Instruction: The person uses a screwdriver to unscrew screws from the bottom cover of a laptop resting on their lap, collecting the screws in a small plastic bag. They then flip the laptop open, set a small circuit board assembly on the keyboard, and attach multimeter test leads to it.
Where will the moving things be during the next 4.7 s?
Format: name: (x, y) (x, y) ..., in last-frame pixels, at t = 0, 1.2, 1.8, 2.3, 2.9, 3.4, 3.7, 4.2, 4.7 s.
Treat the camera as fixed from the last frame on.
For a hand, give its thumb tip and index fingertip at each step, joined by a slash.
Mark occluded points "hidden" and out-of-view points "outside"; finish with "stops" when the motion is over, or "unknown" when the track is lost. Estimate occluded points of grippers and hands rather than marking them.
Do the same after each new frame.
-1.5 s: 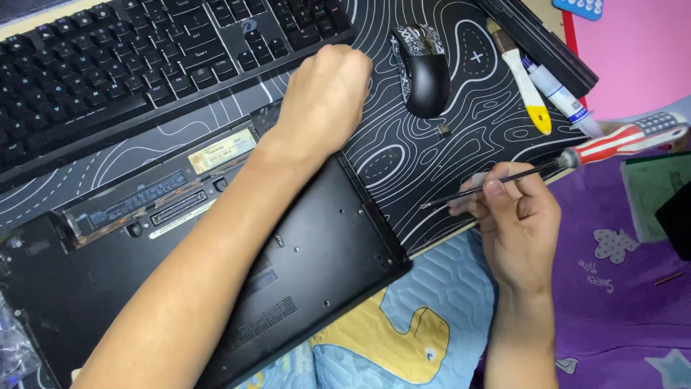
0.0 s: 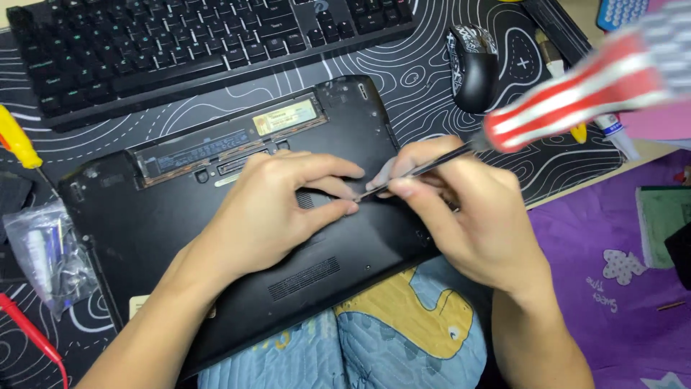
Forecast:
stars-and-stripes handled screwdriver: (540, 117) (470, 128) (343, 128) (529, 94) (617, 77) (513, 106) (507, 100) stops
left hand: (357, 209)/(362, 178) (316, 151)/(320, 142) (334, 195)/(324, 184) (338, 185)/(335, 162) (337, 191)/(326, 187) (291, 155)/(280, 148) (296, 142)/(282, 137) stops
right hand: (401, 182)/(397, 178) (369, 207)/(393, 215) (333, 223)/(329, 199) (373, 198)/(373, 190) (487, 157)/(488, 157) (477, 184)/(479, 189) (435, 206)/(428, 193) (430, 207)/(429, 192) (426, 212)/(423, 200)

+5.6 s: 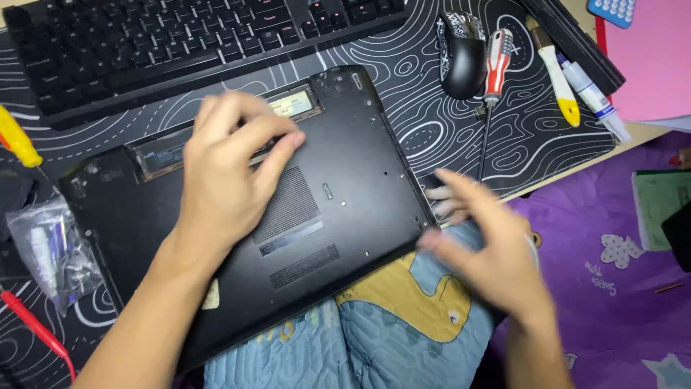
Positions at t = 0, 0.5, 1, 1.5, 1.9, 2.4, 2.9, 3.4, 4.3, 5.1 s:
stars-and-stripes handled screwdriver: (494, 84) (494, 89) (589, 101) (585, 109) (645, 127) (668, 125) (661, 142) (659, 115) (415, 123) (389, 117)
left hand: (300, 131)/(293, 133) (337, 180)/(342, 156) (373, 218)/(368, 199) (419, 215)/(401, 227) (398, 191)/(399, 177) (395, 184)/(393, 173) (395, 173)/(394, 165) (379, 163)/(384, 159) (335, 172)/(334, 115) (365, 191)/(357, 172)
right hand: (420, 243)/(439, 172) (489, 149)/(485, 167) (470, 143)/(474, 139) (479, 144)/(480, 140) (508, 159)/(511, 150) (506, 155)/(512, 146) (502, 152)/(518, 146) (491, 139)/(502, 133) (352, 200)/(353, 179) (351, 197)/(347, 187)

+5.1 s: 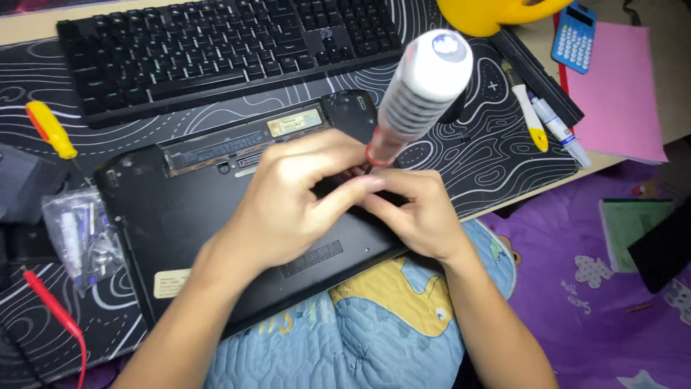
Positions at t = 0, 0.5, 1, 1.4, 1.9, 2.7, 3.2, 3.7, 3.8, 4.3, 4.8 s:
stars-and-stripes handled screwdriver: (397, 128) (348, 144) (371, 132) (382, 126) (369, 130) (616, 145) (593, 158) (577, 148) (576, 140) (490, 112) (444, 107)
left hand: (380, 180)/(372, 168) (381, 179)/(364, 178) (369, 185)/(372, 173) (390, 184)/(381, 165) (388, 184)/(382, 176) (438, 115)/(428, 116) (408, 204)/(409, 204) (408, 197)/(408, 197) (410, 194)/(409, 187) (371, 178)/(376, 163) (448, 157)/(443, 160)
right hand: (359, 196)/(355, 188) (352, 202)/(353, 190) (351, 198)/(355, 192) (358, 197)/(358, 181) (361, 198)/(358, 189) (473, 163)/(470, 148) (424, 197)/(424, 183) (424, 190)/(423, 174) (425, 185)/(425, 169) (413, 174)/(406, 167) (403, 174)/(406, 165)

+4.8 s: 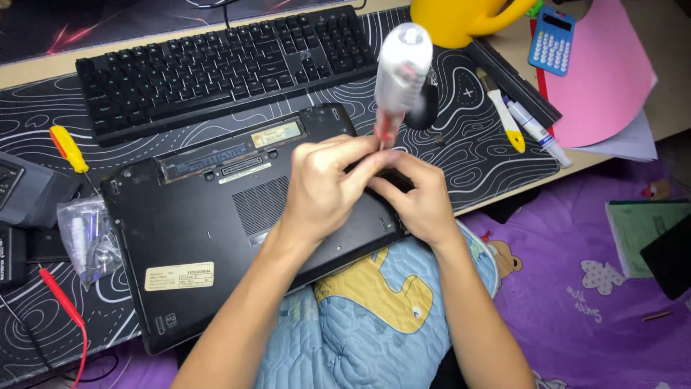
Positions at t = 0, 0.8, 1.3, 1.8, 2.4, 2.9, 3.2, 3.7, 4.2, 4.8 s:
stars-and-stripes handled screwdriver: (393, 110) (416, 111) (394, 149) (469, 137) (612, 182) (633, 206) (625, 239) (603, 224) (491, 164) (466, 162)
left hand: (391, 154)/(389, 156) (395, 155)/(401, 146) (387, 175)/(391, 175) (388, 132)/(386, 144) (385, 112)/(384, 111) (393, 242)/(387, 229) (379, 257)/(380, 259) (385, 250)/(389, 235) (356, 219)/(351, 185) (383, 204)/(387, 194)
right hand: (368, 175)/(369, 166) (370, 173)/(376, 163) (375, 186)/(375, 184) (393, 171)/(395, 173) (475, 191)/(481, 173) (452, 227)/(459, 206) (441, 255)/(441, 235) (433, 237)/(432, 220) (409, 216)/(398, 210) (400, 217)/(396, 207)

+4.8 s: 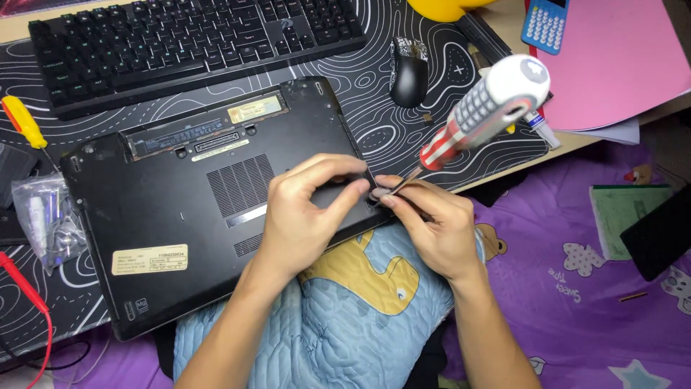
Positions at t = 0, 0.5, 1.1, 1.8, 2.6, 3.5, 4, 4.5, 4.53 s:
stars-and-stripes handled screwdriver: (453, 138) (432, 152) (484, 144) (469, 119) (461, 141) (461, 136) (449, 168) stops
left hand: (365, 182)/(369, 170) (411, 184)/(423, 175) (533, 188)/(484, 106) (511, 161)/(503, 23) (496, 196)/(525, 86) (444, 171)/(445, 132) (430, 217)/(440, 126) (384, 108)/(372, 99) (384, 107)/(371, 97)
right hand: (384, 196)/(380, 185) (390, 203)/(397, 208) (394, 205)/(392, 199) (408, 201)/(414, 215) (409, 197)/(424, 224) (451, 172)/(446, 57) (405, 191)/(444, 101) (456, 166)/(417, 115) (449, 174)/(422, 120)

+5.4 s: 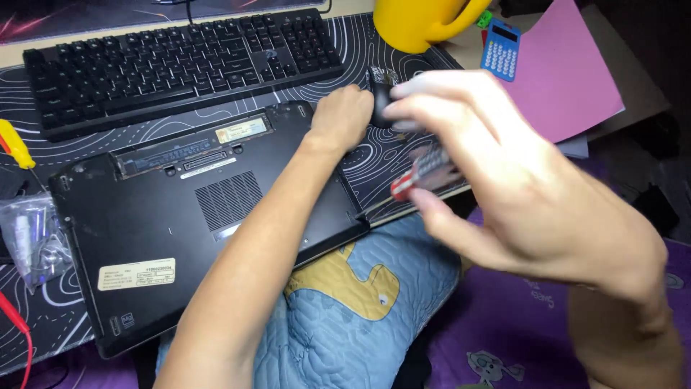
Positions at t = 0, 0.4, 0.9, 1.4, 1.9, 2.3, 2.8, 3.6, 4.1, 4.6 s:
stars-and-stripes handled screwdriver: (421, 176) (424, 167) (468, 243) (469, 243) (429, 224) (473, 224) (463, 241) (437, 207) (370, 212) (350, 197)
left hand: (356, 115)/(361, 109) (303, 200)/(297, 196) (274, 278)/(279, 271) (270, 277)/(275, 271) (271, 278)/(271, 272) (269, 274)/(274, 263) (272, 271)/(280, 262) (239, 259)/(247, 222) (254, 256)/(247, 227) (308, 240)/(303, 244)
right hand: (416, 188)/(395, 115) (385, 175)/(427, 124) (467, 206)/(486, 187) (488, 238)/(494, 232) (444, 194)/(509, 172) (504, 195)/(480, 214) (482, 203)/(489, 189) (444, 175)/(473, 174) (344, 207)/(396, 185) (292, 223)/(327, 151)

